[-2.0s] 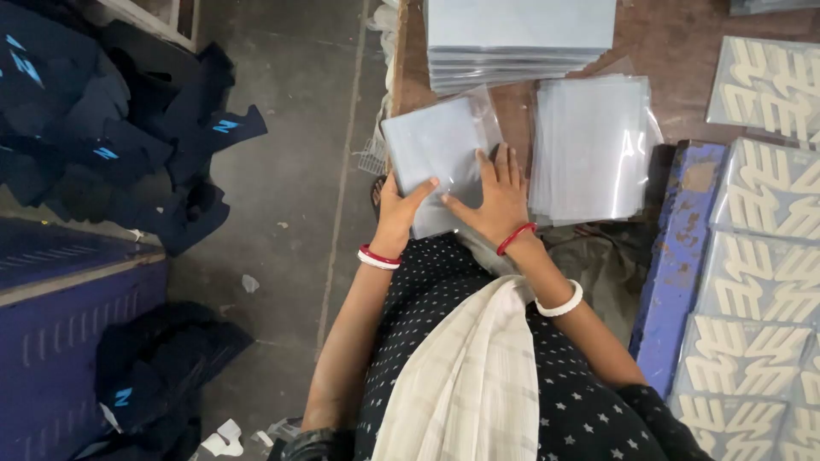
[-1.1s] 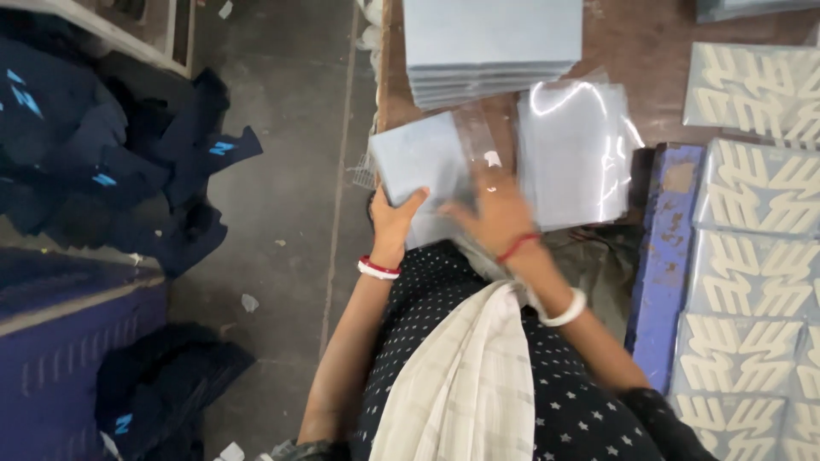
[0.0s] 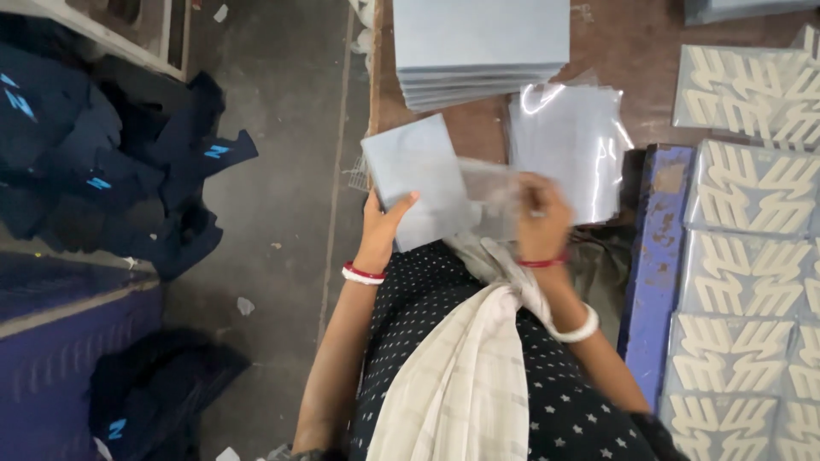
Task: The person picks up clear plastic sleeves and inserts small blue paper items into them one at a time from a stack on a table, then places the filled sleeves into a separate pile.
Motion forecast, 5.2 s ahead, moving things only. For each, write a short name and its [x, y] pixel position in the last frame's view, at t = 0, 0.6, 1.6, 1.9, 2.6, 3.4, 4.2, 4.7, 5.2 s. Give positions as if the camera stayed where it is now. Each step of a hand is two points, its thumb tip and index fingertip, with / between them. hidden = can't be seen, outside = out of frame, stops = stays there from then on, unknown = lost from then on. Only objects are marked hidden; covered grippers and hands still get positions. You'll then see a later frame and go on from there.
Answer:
bundle of clear plastic sleeves: [418, 181] [416, 176] [421, 179] [419, 183] [421, 178] [419, 177] [440, 169] [436, 180] [430, 185]
clear plastic sleeve: hidden hidden [481, 179] [572, 155] hidden hidden hidden hidden hidden
clear plastic sleeve: hidden hidden hidden hidden hidden hidden [446, 166] [587, 157] hidden
left hand: [415, 194]/[405, 175] [420, 194]/[402, 175] [424, 192]/[407, 174] [423, 192]/[406, 176] [424, 196]/[410, 175] [407, 184]/[398, 164] [432, 192]/[397, 152] [427, 198]/[414, 177] [426, 210]/[417, 193]
right hand: [526, 187]/[522, 179] [449, 192]/[461, 167] [516, 182]/[515, 177] [532, 181]/[533, 167] [607, 159]/[617, 137] [624, 175]/[630, 154] [471, 199]/[478, 180] [623, 197]/[633, 175] [473, 207]/[485, 179]

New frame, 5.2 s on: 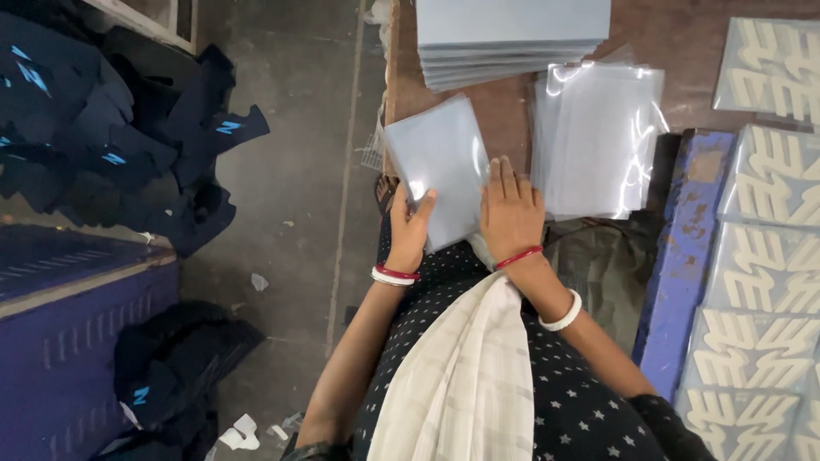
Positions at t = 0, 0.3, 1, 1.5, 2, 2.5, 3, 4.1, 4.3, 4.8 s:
clear plastic sleeve: [441, 165] [460, 156] [591, 146] hidden hidden hidden hidden hidden hidden hidden
clear plastic sleeve: hidden hidden hidden hidden hidden [447, 166] [600, 142] hidden hidden hidden
clear plastic sleeve: hidden hidden hidden hidden hidden hidden hidden hidden [446, 167] [521, 154]
right hand: [482, 190]/[495, 162] [507, 180]/[513, 167] [467, 202]/[465, 185] [626, 177]/[633, 151] [624, 171]/[626, 143] [489, 183]/[500, 169] [644, 183]/[650, 174] [580, 179]/[590, 160] [476, 183]/[500, 156] [570, 177]/[574, 170]

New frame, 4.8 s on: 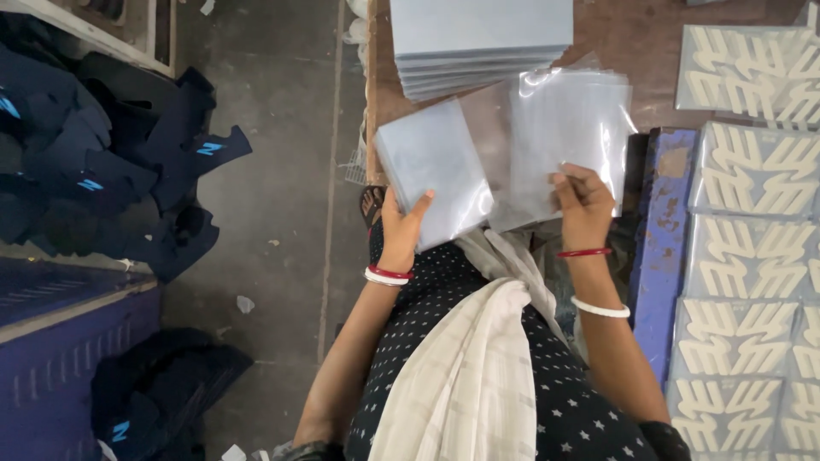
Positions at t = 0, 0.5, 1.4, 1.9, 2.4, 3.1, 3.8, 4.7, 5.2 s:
bundle of clear plastic sleeves: [433, 174] [437, 175] [458, 206] [456, 200] [453, 199] [457, 203] [454, 186] [466, 177] [469, 177]
clear plastic sleeve: [510, 156] [612, 131] hidden hidden hidden hidden hidden hidden hidden
left hand: [430, 194]/[418, 177] [432, 196]/[420, 181] [445, 221]/[444, 208] [449, 220]/[449, 207] [450, 217]/[445, 204] [452, 223]/[445, 205] [454, 211]/[450, 188] [462, 203]/[467, 178] [465, 200]/[472, 177]
right hand: [558, 177]/[562, 170] [628, 180]/[626, 173] [488, 217]/[508, 199] [480, 224]/[497, 196] [498, 213]/[507, 189] [616, 225]/[614, 219] [486, 205]/[491, 185] [471, 216]/[488, 171] [478, 213]/[487, 175]

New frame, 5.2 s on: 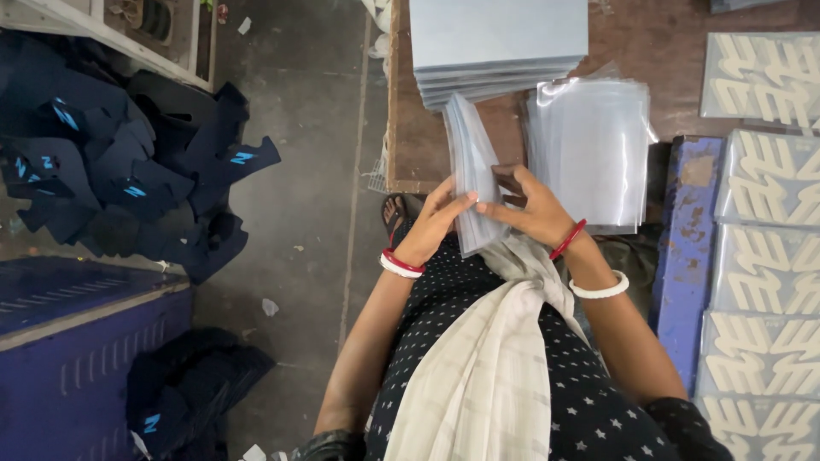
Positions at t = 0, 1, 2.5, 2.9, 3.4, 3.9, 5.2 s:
bundle of clear plastic sleeves: [474, 174] [458, 182] [461, 177] [463, 177] [465, 178] [471, 180] [471, 182]
left hand: [470, 197]/[478, 175] [439, 205]/[440, 183] [463, 207]/[457, 179] [467, 207]/[462, 176] [469, 206]/[463, 173] [468, 208]/[464, 175] [461, 192]/[446, 148]
right hand: [482, 209]/[493, 172] [619, 175]/[637, 149] [481, 209]/[479, 195] [485, 211]/[483, 199] [478, 188]/[481, 190] [447, 131]/[453, 132] [449, 136]/[462, 135]

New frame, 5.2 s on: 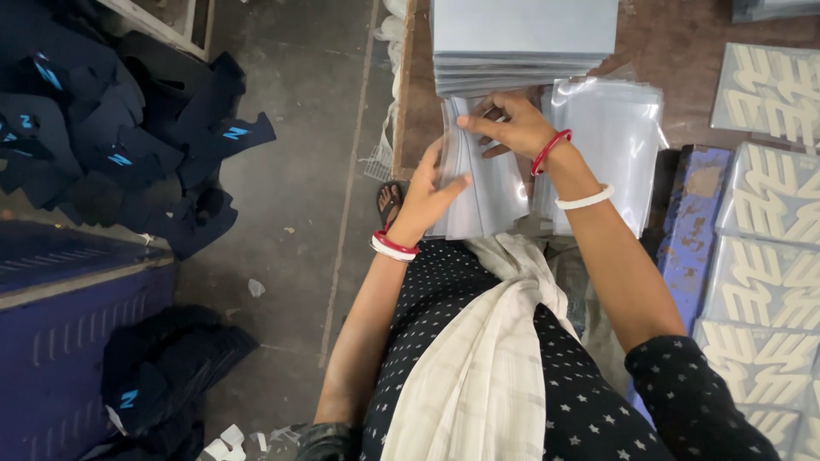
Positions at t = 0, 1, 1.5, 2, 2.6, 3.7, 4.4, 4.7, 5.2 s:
bundle of clear plastic sleeves: [479, 172] [484, 167] [480, 172] [459, 171] [470, 175] [463, 181] [461, 178] [462, 177] [458, 172]
left hand: [468, 181]/[456, 134] [487, 151]/[492, 146] [483, 151]/[482, 139] [436, 171]/[437, 165] [433, 174]/[432, 162] [446, 189]/[448, 172] [438, 181]/[441, 170] [440, 184]/[440, 167] [452, 186]/[449, 171]
right hand: [462, 121]/[474, 121] [505, 98]/[500, 108] [493, 127]/[491, 127] [561, 157]/[561, 161] [556, 177]/[550, 172] [486, 188]/[514, 168] [492, 211]/[490, 178] [639, 200]/[656, 181] [494, 192]/[496, 173]

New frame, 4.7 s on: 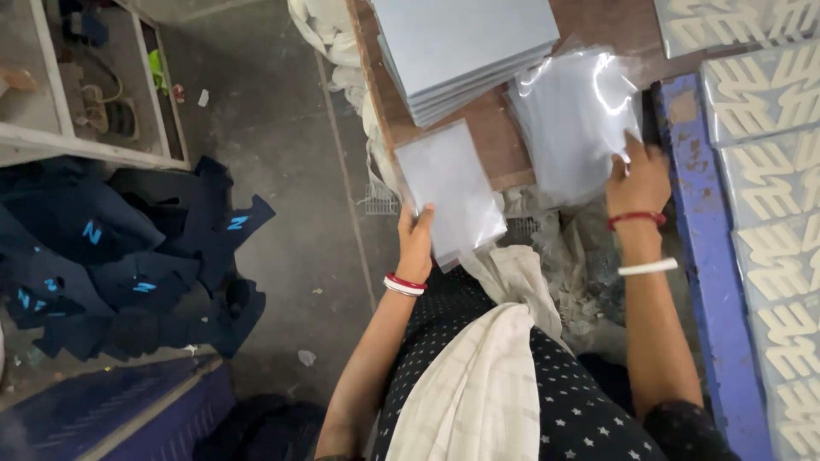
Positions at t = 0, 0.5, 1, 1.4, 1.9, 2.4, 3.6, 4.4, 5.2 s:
bundle of clear plastic sleeves: [448, 192] [442, 190] [448, 195] [449, 191] [439, 189] [448, 190] [428, 200] stops
left hand: [430, 207]/[425, 191] [441, 205]/[434, 193] [438, 210]/[428, 195] [446, 208]/[437, 197] [416, 202]/[427, 198] [425, 204]/[437, 199] [412, 216]/[416, 208] [420, 214]/[419, 205] [418, 215]/[419, 208]
right hand: [622, 154]/[630, 129] [480, 198]/[475, 181] [542, 179]/[543, 166] [473, 212]/[471, 192] [483, 189]/[489, 170] [445, 218]/[457, 189] [473, 207]/[482, 177] [546, 181]/[545, 169] [529, 185]/[530, 177]

